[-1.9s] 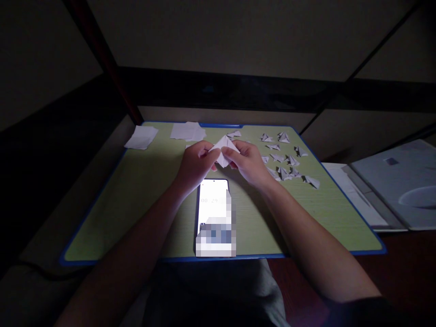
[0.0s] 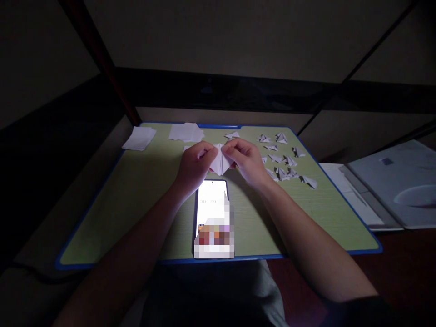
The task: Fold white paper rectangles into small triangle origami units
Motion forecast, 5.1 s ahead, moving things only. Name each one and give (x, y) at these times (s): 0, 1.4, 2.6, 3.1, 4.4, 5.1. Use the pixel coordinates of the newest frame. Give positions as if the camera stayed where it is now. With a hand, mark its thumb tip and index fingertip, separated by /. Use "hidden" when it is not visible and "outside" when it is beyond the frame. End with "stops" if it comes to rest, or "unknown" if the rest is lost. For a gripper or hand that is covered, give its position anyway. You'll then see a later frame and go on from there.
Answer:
partly folded white paper: (221, 159) (222, 162) (224, 160) (225, 161) (228, 158) (229, 159)

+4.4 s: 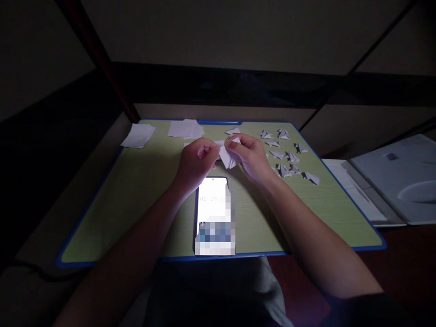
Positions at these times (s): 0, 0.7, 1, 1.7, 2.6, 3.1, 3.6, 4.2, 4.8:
partly folded white paper: (229, 153) (230, 155) (230, 155) (226, 154) stops
right hand: (225, 143)/(226, 147) (222, 146)/(225, 149) (221, 146)/(224, 149) (220, 145)/(224, 150) (221, 143)/(225, 149) (220, 143)/(224, 149) (214, 153)/(221, 155) (217, 154)/(222, 156) (217, 155)/(220, 157)

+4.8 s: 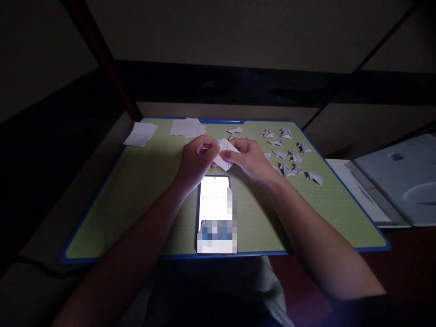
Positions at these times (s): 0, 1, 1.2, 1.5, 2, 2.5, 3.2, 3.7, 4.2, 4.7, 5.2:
left hand: (218, 150)/(218, 151) (217, 150)/(218, 151) (218, 150)/(218, 152) (218, 150)/(219, 153) (219, 151)/(219, 152) (219, 150)/(219, 152) (207, 144)/(209, 149) (211, 142)/(212, 152) (215, 145)/(215, 155) stops
right hand: (219, 155)/(222, 156) (218, 158)/(221, 157) (219, 158)/(221, 158) (219, 159)/(222, 159) (219, 159)/(221, 159) (218, 160)/(222, 159) (220, 145)/(225, 156) (220, 143)/(226, 157) (220, 139)/(228, 161) (220, 140)/(229, 161) (227, 135)/(232, 159)

